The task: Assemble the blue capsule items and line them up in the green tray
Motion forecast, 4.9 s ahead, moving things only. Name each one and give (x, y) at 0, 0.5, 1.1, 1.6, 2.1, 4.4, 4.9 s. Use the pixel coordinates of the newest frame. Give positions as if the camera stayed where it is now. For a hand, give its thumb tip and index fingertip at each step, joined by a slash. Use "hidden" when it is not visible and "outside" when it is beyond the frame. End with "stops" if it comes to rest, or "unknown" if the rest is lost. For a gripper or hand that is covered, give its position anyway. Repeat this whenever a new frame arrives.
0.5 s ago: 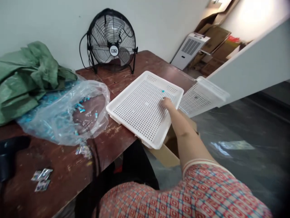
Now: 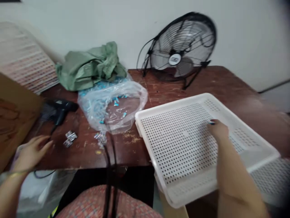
white perforated basket: (199, 145) (199, 145) (172, 148) (163, 142) (163, 142) (217, 152) (257, 128)
small printed label sleeve: hidden hidden hidden hidden (99, 140) (130, 173) (125, 164)

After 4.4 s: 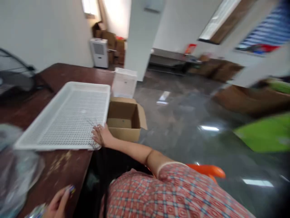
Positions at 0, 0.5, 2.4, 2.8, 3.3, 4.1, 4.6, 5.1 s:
white perforated basket: (72, 116) (82, 91) (73, 89) (79, 104) stops
blue-capped clear capsule: hidden hidden (16, 174) (26, 170) outside outside outside outside
small printed label sleeve: (72, 190) (61, 198) hidden (48, 213) (52, 215) (62, 211) (63, 210) (67, 213)
left hand: (67, 187)/(70, 188) (54, 202)/(60, 204) (59, 191)/(63, 195) (42, 215)/outside outside outside outside outside/(65, 212)
right hand: (87, 144)/(86, 138) (92, 111)/(92, 107) (72, 101)/(69, 100) (23, 175)/(28, 169) outside/(31, 208) outside/(46, 211) outside/(46, 210) outside/(60, 216)

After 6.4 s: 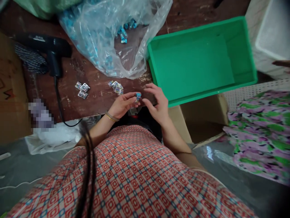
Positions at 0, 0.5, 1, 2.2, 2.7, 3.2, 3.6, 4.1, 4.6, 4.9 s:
green plastic tray: (202, 61) (202, 61) (177, 72) (200, 64) stops
blue-capped clear capsule: (138, 97) (139, 101) hidden (159, 54) stops
blue-capped clear capsule: hidden hidden hidden hidden hidden (127, 41) (129, 83) (129, 95) (130, 103) (129, 103)
small printed label sleeve: (137, 100) (139, 104) hidden (159, 55) stops
small printed label sleeve: hidden hidden hidden hidden hidden (108, 89) (117, 93) (126, 101) (128, 106) (128, 105)
left hand: (138, 99)/(139, 95) (138, 99)/(140, 96) (89, 101)/(88, 99) (116, 90)/(118, 91) (112, 89)/(110, 89) (109, 87)/(108, 91) (118, 94)/(116, 97) (127, 99)/(128, 100) (130, 102)/(130, 106) (130, 100)/(130, 106)
right hand: (143, 100)/(143, 93) (141, 96)/(142, 96) (127, 58)/(124, 53) (139, 63)/(136, 65) (121, 40)/(121, 39) (120, 34)/(122, 41) (125, 82)/(124, 77) (126, 96)/(128, 93) (127, 106)/(129, 106) (125, 106)/(128, 106)

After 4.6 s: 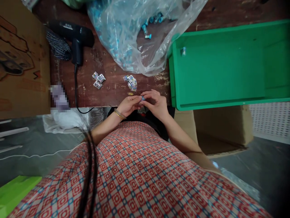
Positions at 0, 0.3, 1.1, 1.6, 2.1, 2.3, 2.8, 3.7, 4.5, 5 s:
blue-capped clear capsule: (142, 99) (142, 98) (149, 84) (149, 86) (185, 58) stops
blue-capped clear capsule: hidden hidden hidden hidden hidden hidden hidden (149, 74) (136, 71) (135, 84)
small printed label sleeve: (141, 101) (141, 100) (148, 83) (149, 84) hidden hidden hidden hidden hidden hidden
left hand: (144, 97)/(142, 102) (144, 95)/(143, 101) (147, 84)/(151, 85) (151, 85)/(151, 87) (130, 86)/(128, 85) (130, 85)/(129, 86) (129, 82)/(126, 84) (129, 82)/(129, 85) (131, 85)/(126, 87) (133, 91)/(134, 91)
right hand: (140, 101)/(142, 102) (138, 101)/(141, 101) (146, 84)/(148, 83) (147, 86)/(147, 85) (179, 48)/(187, 34) (148, 66)/(147, 61) (142, 33)/(141, 26) (147, 74)/(152, 74) (137, 70)/(139, 70) (135, 84)/(137, 83)

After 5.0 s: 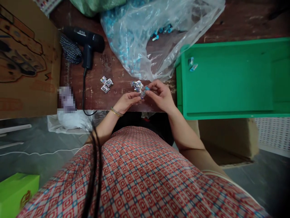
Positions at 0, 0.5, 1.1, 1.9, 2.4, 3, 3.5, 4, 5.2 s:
clear plastic bag of blue capsules: (155, 36) (155, 36) (155, 36) (152, 30) (157, 18) (151, 30) (156, 28) (161, 31) (161, 31)
blue-capped clear capsule: (145, 91) (143, 100) (147, 97) hidden hidden hidden hidden hidden hidden
small printed label sleeve: (142, 96) (142, 102) (145, 100) hidden hidden hidden hidden hidden hidden
left hand: (143, 98)/(142, 97) (146, 98)/(145, 101) (148, 94)/(148, 98) (156, 53)/(162, 48) (117, 33)/(113, 16) (118, 47)/(120, 37) (129, 85)/(132, 82) (136, 90)/(135, 90) (139, 90)/(135, 94)
right hand: (145, 92)/(147, 90) (141, 103)/(143, 102) (141, 105)/(148, 87) (182, 43)/(186, 38) outside (143, 48)/(142, 37) (150, 78)/(147, 72) (142, 91)/(141, 88) (152, 61)/(150, 60)

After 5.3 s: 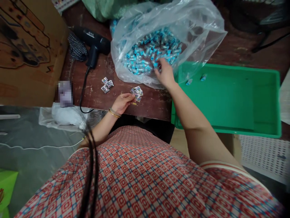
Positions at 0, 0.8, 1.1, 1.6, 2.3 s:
blue-capped clear capsule: (156, 65) (155, 82) (155, 91) (148, 98) (145, 104)
small printed label sleeve: (135, 97) (144, 98) (143, 101) (145, 102) (144, 106)
left hand: (137, 94)/(133, 98) (146, 99)/(141, 100) (146, 101)/(141, 101) (146, 103)/(145, 102) (147, 103)/(147, 105)
right hand: (152, 69)/(152, 65) (149, 93)/(147, 95) (158, 89)/(156, 84) (149, 98)/(150, 97) (142, 107)/(144, 105)

